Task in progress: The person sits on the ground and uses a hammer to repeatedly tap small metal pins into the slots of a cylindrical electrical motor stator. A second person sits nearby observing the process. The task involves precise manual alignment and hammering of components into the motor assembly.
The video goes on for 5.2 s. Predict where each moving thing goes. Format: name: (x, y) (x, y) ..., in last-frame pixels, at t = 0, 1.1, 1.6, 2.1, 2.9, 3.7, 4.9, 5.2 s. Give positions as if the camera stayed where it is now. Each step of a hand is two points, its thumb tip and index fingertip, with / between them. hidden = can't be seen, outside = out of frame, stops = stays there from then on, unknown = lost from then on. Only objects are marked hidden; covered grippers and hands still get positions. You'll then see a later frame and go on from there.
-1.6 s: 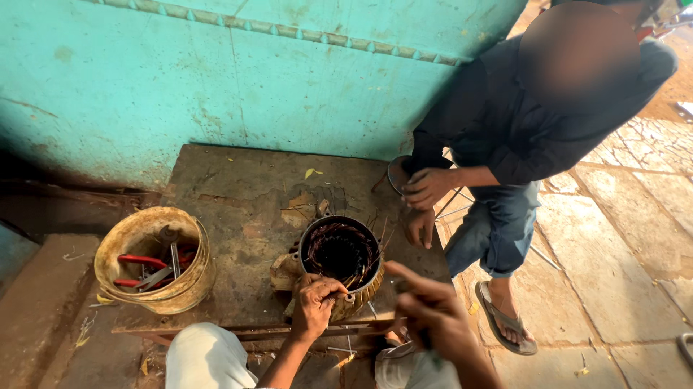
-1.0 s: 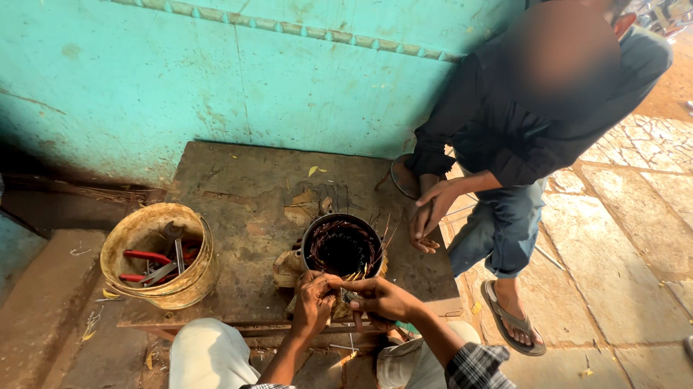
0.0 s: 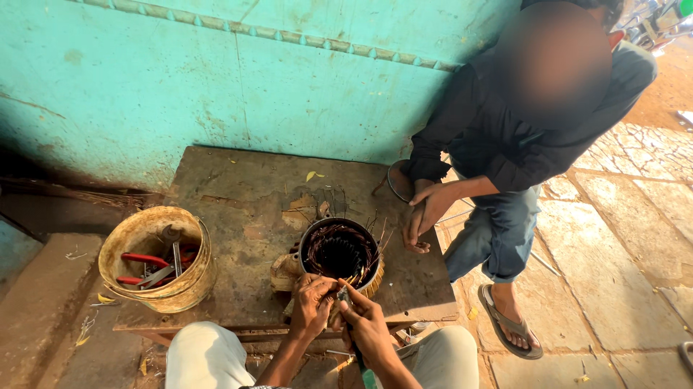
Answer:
green-handled utility knife: (357, 344) hidden hidden hidden (387, 319) (358, 272) (355, 322) (368, 324)
right hand: (343, 302)/(341, 280) (482, 378)/(474, 357) unknown

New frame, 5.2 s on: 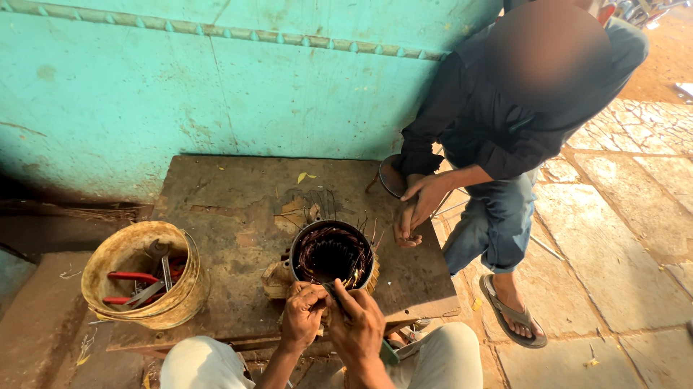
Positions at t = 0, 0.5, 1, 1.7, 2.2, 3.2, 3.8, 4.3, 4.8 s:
green-handled utility knife: (366, 330) (379, 323) (375, 293) (352, 279) (367, 301) (384, 304) (372, 302) (377, 326) outside
right hand: (330, 298)/(339, 278) (351, 319)/(350, 289) (351, 319)/(336, 294) (332, 318)/(313, 301) (336, 326)/(323, 297) (345, 324)/(338, 288) (334, 312)/(331, 293) (336, 322)/(339, 287) outside

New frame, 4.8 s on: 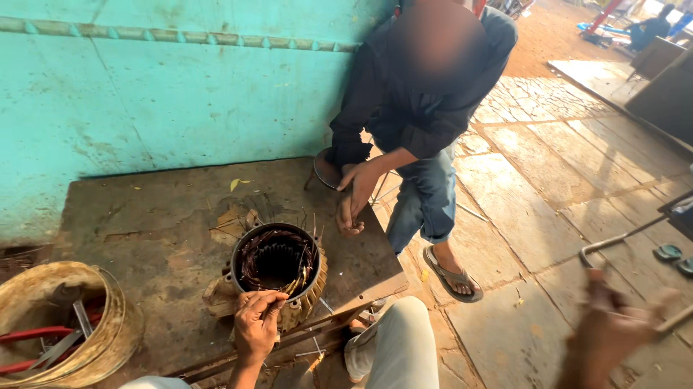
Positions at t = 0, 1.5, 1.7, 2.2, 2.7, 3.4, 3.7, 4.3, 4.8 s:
green-handled utility knife: (637, 336) (363, 296) (337, 313) (293, 345) (329, 361) (381, 322) (341, 341) (375, 302) (344, 316)
left hand: (281, 300)/(283, 295) (288, 301)/(296, 302) (294, 300)/(298, 300) (287, 306)/(293, 296) (292, 303)/(300, 302) (290, 308)/(299, 305) (283, 310)/(298, 303) (288, 303)/(299, 300) (295, 303)/(299, 304)
right hand: (599, 275)/(674, 290) (332, 300)/(321, 276) (329, 325)/(328, 303) (296, 314)/(305, 289) (320, 335)/(322, 289) (362, 299)/(344, 271) (314, 325)/(298, 295) (341, 285)/(333, 261) (315, 310)/(310, 286)

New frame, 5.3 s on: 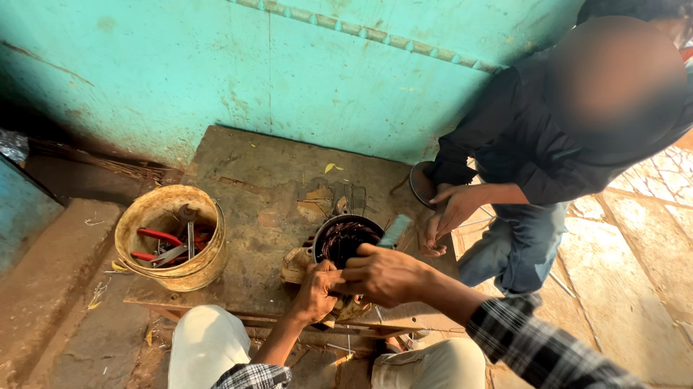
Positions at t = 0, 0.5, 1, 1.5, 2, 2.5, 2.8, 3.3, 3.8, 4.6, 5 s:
green-handled utility knife: (375, 259) (424, 290) outside (412, 366) (396, 337) (391, 320) (396, 316) (408, 306) (395, 320) (397, 314) (417, 368)
cylindrical motor stator with copper windings: (350, 256) (350, 256) (350, 256) (350, 256) (350, 256) (352, 260) (358, 252) (366, 252) (362, 263) stops
left hand: (334, 295)/(347, 283) (340, 297)/(354, 293) (355, 284)/(357, 281) (328, 276)/(326, 269) (283, 266)/(278, 253) (297, 268)/(288, 259) (303, 260)/(299, 251) (329, 282)/(314, 274) (336, 255)/(332, 253) (346, 273)/(342, 274) (373, 291)/(368, 281)
right hand: (355, 298)/(337, 287) (393, 312)/(386, 275) outside (402, 346)/(414, 321) (374, 309)/(397, 290) (355, 312)/(392, 280) (369, 306)/(397, 277) (398, 287)/(410, 264) (369, 297)/(372, 295) (369, 289)/(371, 287) (410, 343)/(422, 315)

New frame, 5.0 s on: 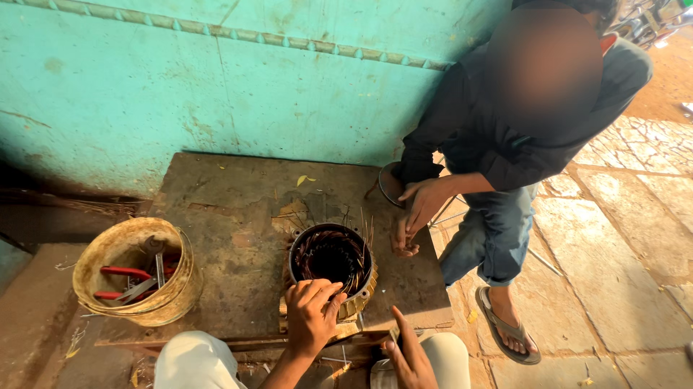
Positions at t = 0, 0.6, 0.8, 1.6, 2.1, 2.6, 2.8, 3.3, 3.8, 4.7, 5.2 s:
green-handled utility knife: (398, 365) (387, 350) (371, 317) (385, 314) (353, 349) (363, 329) (418, 322) (371, 316) (426, 295) (417, 299) (382, 295)
right hand: (389, 341)/(398, 311) (374, 338)/(382, 312) (350, 303)/(364, 277) (361, 295)/(367, 272) (339, 316)/(346, 290) (358, 300)/(358, 281) (397, 296)/(388, 263) (350, 310)/(335, 294) (413, 274)/(403, 255) (386, 297)/(386, 271) (361, 324)/(349, 302)

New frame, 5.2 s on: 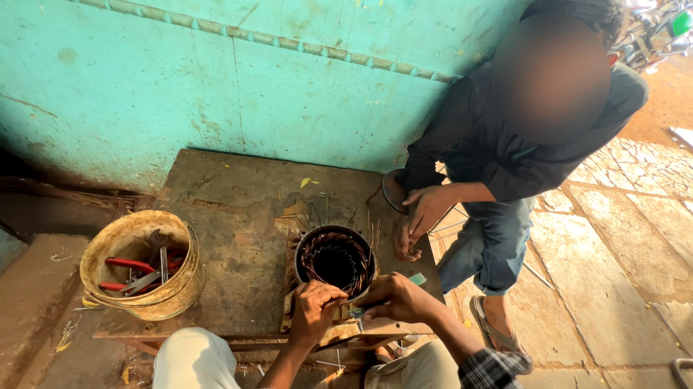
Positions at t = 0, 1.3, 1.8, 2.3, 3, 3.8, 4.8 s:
green-handled utility knife: (388, 296) (370, 320) (374, 342) (357, 335) (375, 297) (358, 274) (345, 272)
left hand: (343, 298)/(344, 296) (337, 296)/(339, 293) (344, 294)/(343, 290) (342, 297)/(342, 292) (341, 298)/(342, 295) (326, 302)/(334, 296) (329, 300)/(330, 308)
right hand: (365, 323)/(354, 302) (340, 306)/(344, 285) (354, 315)/(368, 292) (354, 302)/(362, 284) (346, 299)/(345, 281) (339, 305)/(326, 302) (338, 310)/(334, 312)

